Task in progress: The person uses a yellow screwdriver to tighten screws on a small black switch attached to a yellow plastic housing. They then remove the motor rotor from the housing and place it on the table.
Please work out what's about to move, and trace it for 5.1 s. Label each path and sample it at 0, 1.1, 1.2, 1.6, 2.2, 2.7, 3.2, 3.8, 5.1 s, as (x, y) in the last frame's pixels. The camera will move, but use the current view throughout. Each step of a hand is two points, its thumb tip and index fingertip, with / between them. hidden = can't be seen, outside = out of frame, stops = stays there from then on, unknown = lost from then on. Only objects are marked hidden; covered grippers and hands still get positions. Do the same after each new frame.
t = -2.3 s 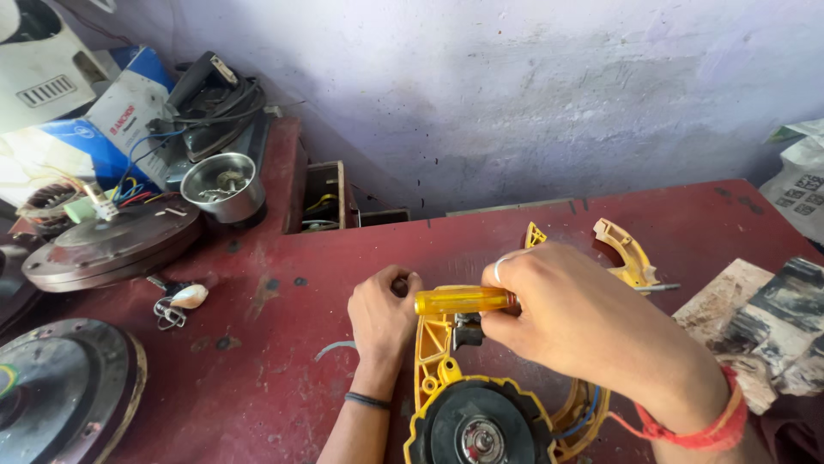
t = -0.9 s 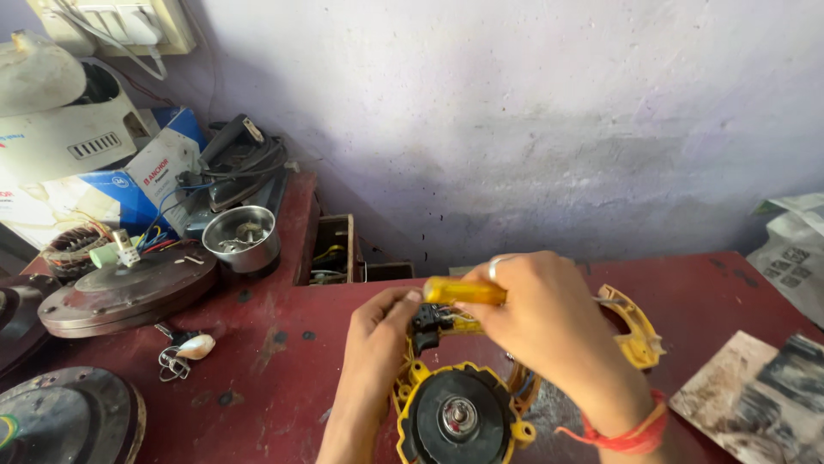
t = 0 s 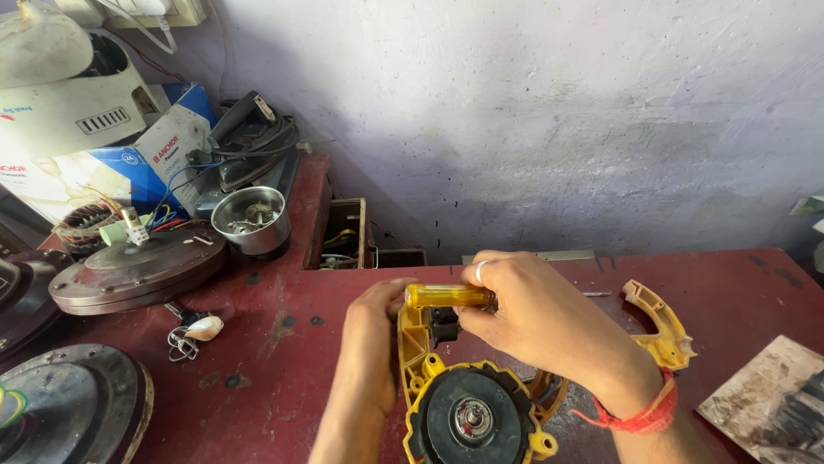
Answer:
yellow screwdriver: (471, 296) (474, 297) (475, 296) (464, 299) (468, 297) (461, 299) stops
left hand: (395, 278)/(420, 279) (461, 348)/(476, 324) (452, 346)/(471, 331) (460, 354)/(468, 332) (480, 357)/(471, 316) (479, 358)/(468, 317) (479, 349)/(468, 313) (469, 346)/(457, 316) (469, 341)/(455, 302)
right hand: (462, 310)/(472, 293) (462, 311)/(469, 296) (463, 313)/(475, 295) (461, 316)/(471, 300) (462, 312)/(472, 300) (466, 315)/(473, 297) (463, 311)/(451, 280) (465, 308)/(450, 267) (466, 311)/(444, 256)

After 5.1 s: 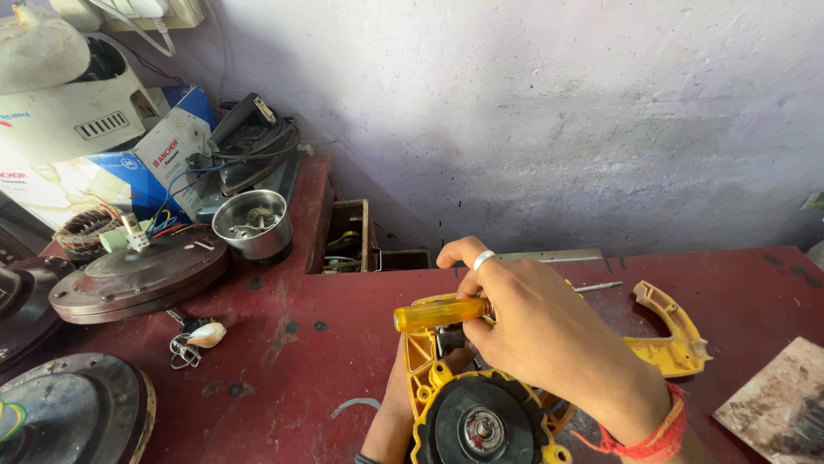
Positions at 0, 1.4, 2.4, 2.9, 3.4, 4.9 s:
yellow screwdriver: (463, 309) (498, 317) (531, 263) (531, 283) (542, 271) (540, 296)
white wire: hidden hidden (502, 304) (479, 303) (483, 294) (467, 347)
left hand: (475, 346)/(460, 305) (422, 270)/(439, 279) (442, 280)/(455, 291) (447, 291)/(457, 287) (476, 296)/(477, 299) (419, 292)/(429, 308)
right hand: (471, 317)/(448, 260) (501, 324)/(482, 306) (498, 288)/(501, 286) (491, 307)/(492, 287) (492, 298)/(510, 268) (519, 314)/(517, 303)

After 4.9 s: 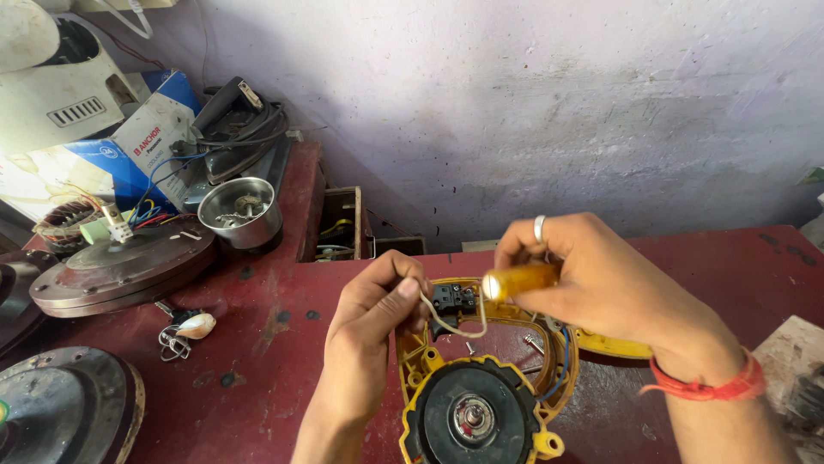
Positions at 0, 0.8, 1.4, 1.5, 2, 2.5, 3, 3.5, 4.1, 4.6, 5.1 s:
yellow screwdriver: (530, 278) (533, 266) (515, 272) (534, 267) (546, 241) (530, 294) (527, 252) (533, 278) (580, 223) (552, 256) (566, 244)
white wire: (457, 331) (438, 328) (442, 318) (448, 307) (473, 290) (447, 300) (455, 290) (445, 306) (495, 299) (464, 309) (463, 301)
left hand: (407, 276)/(418, 292) (375, 260)/(394, 266) (383, 255)/(396, 259) (382, 255)/(396, 258) (408, 260)/(421, 258) (364, 250)/(384, 254) (375, 247)/(391, 251) (366, 250)/(382, 253) (427, 264)/(434, 262) (387, 251)/(402, 257) (406, 256)/(418, 261)
right hand: (510, 297)/(507, 286) (500, 283)/(489, 270) (502, 284)/(474, 273) (520, 272)/(484, 260) (514, 258)/(553, 281) (536, 296)/(492, 282) (503, 267)/(515, 261) (537, 294)/(498, 278) (548, 252)/(557, 272) (515, 273)/(508, 256) (520, 265)/(530, 276)

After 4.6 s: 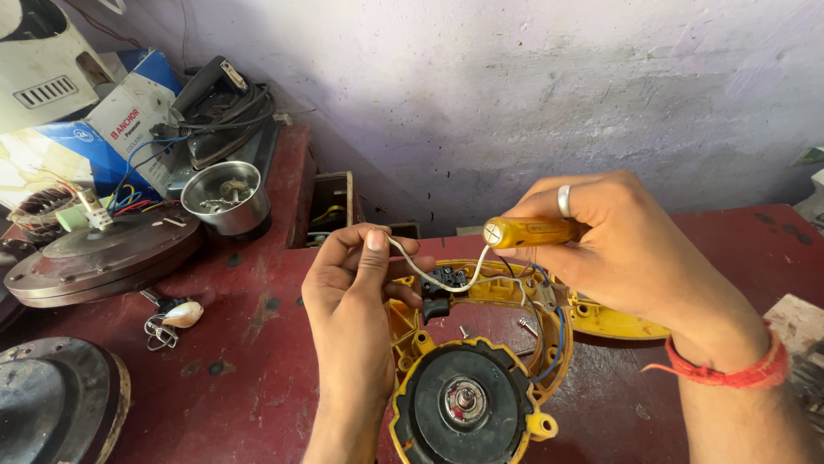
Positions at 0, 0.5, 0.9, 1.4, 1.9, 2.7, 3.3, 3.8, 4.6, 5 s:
yellow screwdriver: (546, 232) (560, 219) (555, 254) (494, 284) (533, 256) (516, 276) (515, 273) (517, 280) (496, 267) (519, 247)
white wire: (455, 289) (454, 280) (456, 267) (442, 259) (465, 245) (472, 271) (467, 274) (463, 277) (480, 284) (489, 289)
left hand: (373, 230)/(389, 236) (394, 235)/(406, 241) (432, 242)/(434, 253) (420, 243)/(434, 259) (428, 245)/(437, 261) (411, 239)/(426, 259) (386, 237)/(401, 251) (398, 248)/(404, 267) (404, 246)/(414, 268) (416, 249)/(423, 263)
right hand: (507, 250)/(500, 233) (513, 241)/(523, 253) (480, 270)/(483, 245) (477, 287)/(466, 254) (484, 259)/(482, 246) (485, 297)/(501, 272) (506, 287)/(498, 265) (493, 304)/(494, 282) (475, 281)/(484, 251) (476, 266)/(487, 249)

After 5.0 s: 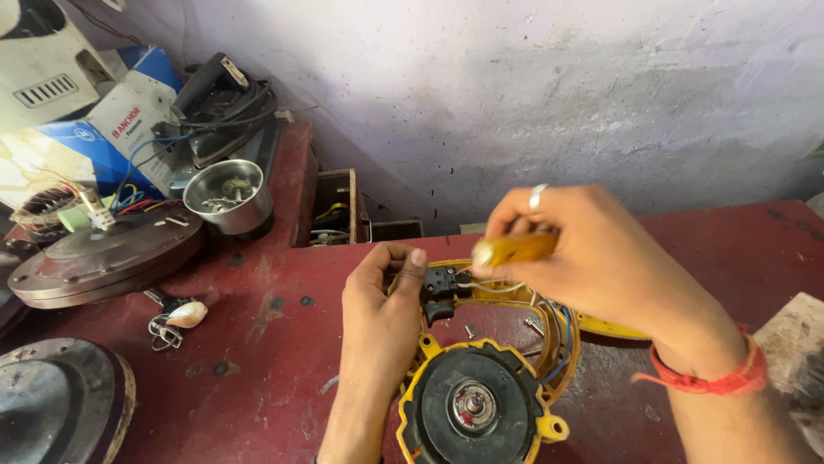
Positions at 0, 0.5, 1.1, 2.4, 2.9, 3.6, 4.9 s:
yellow screwdriver: (528, 246) (503, 271) (498, 270) (476, 285) (481, 275) (480, 273) (510, 251)
white wire: (497, 289) hidden hidden hidden hidden hidden (477, 290)
left hand: (421, 248)/(428, 262) (431, 240)/(447, 248) (392, 234)/(426, 235) (384, 236)/(422, 239) (387, 234)/(426, 240) (389, 235)/(429, 243) (435, 277)/(437, 259)
right hand: (483, 266)/(494, 248) (459, 257)/(447, 234) (485, 290)/(462, 254) (480, 295)/(457, 277) (477, 293)/(453, 277) (480, 290)/(455, 260) (486, 276)/(469, 260)

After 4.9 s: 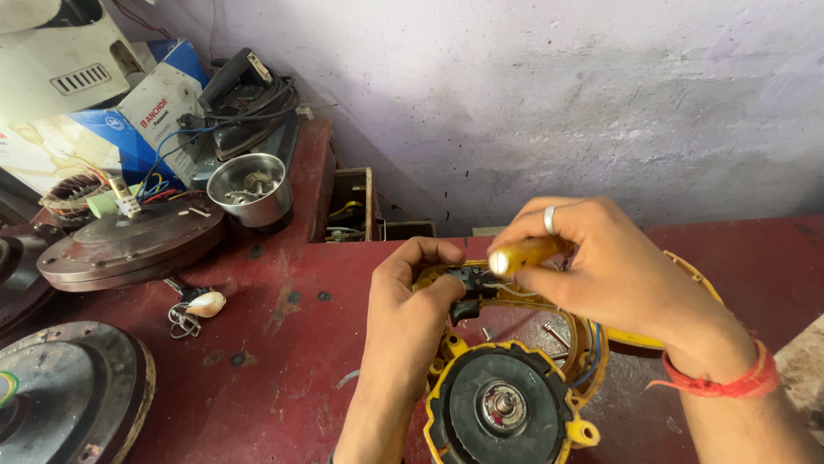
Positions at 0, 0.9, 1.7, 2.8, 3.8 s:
yellow screwdriver: (536, 253) (574, 214) (700, 116) (612, 128) (574, 125)
white wire: (509, 290) (552, 279) stops
left hand: (458, 276)/(460, 259) (477, 275)/(468, 271) (459, 271)/(482, 268) (467, 276)/(491, 267) (480, 292)/(493, 271)
right hand: (511, 277)/(494, 261) (545, 245)/(558, 200) (785, 107)/(718, 92) (666, 92)/(613, 42) (561, 137)/(548, 113)

